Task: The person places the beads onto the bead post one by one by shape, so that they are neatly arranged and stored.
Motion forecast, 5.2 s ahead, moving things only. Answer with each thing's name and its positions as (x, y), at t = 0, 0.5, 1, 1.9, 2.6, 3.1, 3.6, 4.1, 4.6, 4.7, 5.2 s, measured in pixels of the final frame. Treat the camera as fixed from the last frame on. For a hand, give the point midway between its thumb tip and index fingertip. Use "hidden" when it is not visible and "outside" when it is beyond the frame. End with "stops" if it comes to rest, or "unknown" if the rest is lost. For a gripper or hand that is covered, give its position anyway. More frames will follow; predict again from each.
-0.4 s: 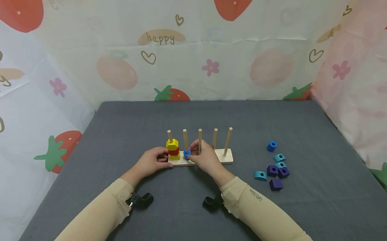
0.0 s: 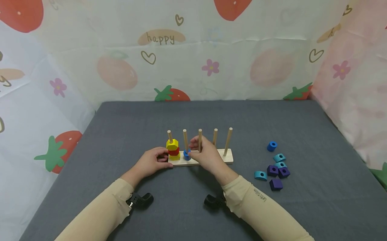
blue cylindrical bead: (272, 146) (272, 146) (272, 146) (272, 146) (272, 146) (272, 146) (271, 145) (271, 132) (254, 117) (248, 115) (212, 118)
right hand: (187, 146) (188, 131) (197, 122) (252, 122) (262, 137) (263, 143) (263, 143) (262, 131) (246, 116) (241, 115) (208, 118)

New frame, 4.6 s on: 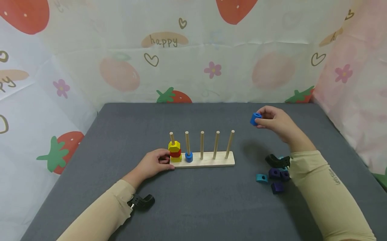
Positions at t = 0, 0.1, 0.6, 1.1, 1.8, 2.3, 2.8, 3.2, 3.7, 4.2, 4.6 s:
blue cylindrical bead: (256, 119) (250, 117) (214, 120) (189, 127) (187, 132) (188, 136) (188, 144) (189, 148) (189, 151) stops
right hand: (248, 119) (243, 117) (210, 120) (187, 128) (184, 132) (189, 131) (188, 139) (187, 145) (188, 149) (189, 148) (192, 143)

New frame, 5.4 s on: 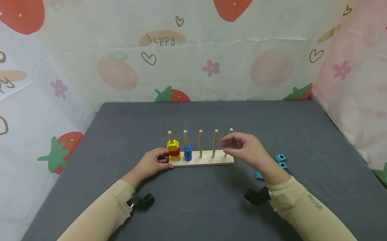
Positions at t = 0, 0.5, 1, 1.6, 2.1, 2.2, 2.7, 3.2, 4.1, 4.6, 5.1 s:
teal half-round bead: (259, 177) (259, 177) (259, 177) (260, 173) (257, 169) (256, 168) (253, 167) (250, 151) (231, 117) (208, 122) (201, 128)
right hand: (218, 145) (241, 155) (251, 166) (255, 170) (250, 166) (250, 166) (247, 164) (246, 149) (227, 117) (206, 123) (198, 128)

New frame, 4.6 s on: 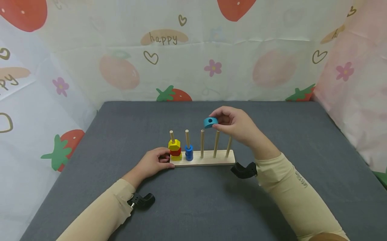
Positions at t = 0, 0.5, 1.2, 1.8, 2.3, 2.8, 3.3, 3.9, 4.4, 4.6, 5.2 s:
teal half-round bead: (210, 123) (203, 128) (202, 134) (202, 139) (202, 147) (202, 152) (202, 155) stops
right hand: (208, 123) (200, 128) (200, 133) (203, 136) (201, 144) (202, 149) (203, 151) (203, 149) (205, 140) (206, 135) (217, 125)

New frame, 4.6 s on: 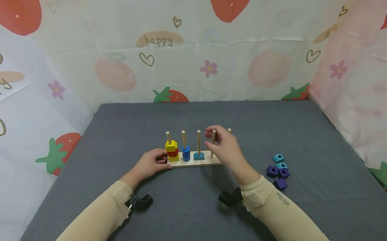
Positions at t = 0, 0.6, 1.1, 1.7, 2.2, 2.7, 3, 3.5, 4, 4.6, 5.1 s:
teal half-round bead: (278, 158) (278, 158) (278, 158) (278, 158) (278, 158) (278, 158) (277, 156) (269, 136) (243, 118) (212, 121) (199, 125)
right hand: (202, 135) (213, 125) (245, 124) (266, 140) (270, 152) (271, 155) (270, 154) (262, 136) (239, 119) (210, 123) (198, 126)

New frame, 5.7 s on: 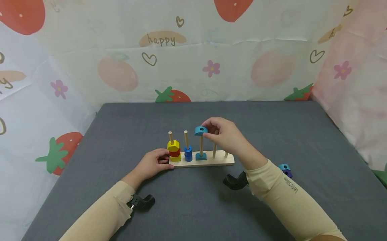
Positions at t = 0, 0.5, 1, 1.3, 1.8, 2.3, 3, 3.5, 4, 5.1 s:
teal half-round bead: (201, 131) (201, 134) (201, 138) (201, 143) (201, 151) stops
right hand: (199, 131) (199, 134) (203, 135) (202, 139) (201, 148) (201, 151) (203, 141) (210, 127) (239, 126) (275, 159)

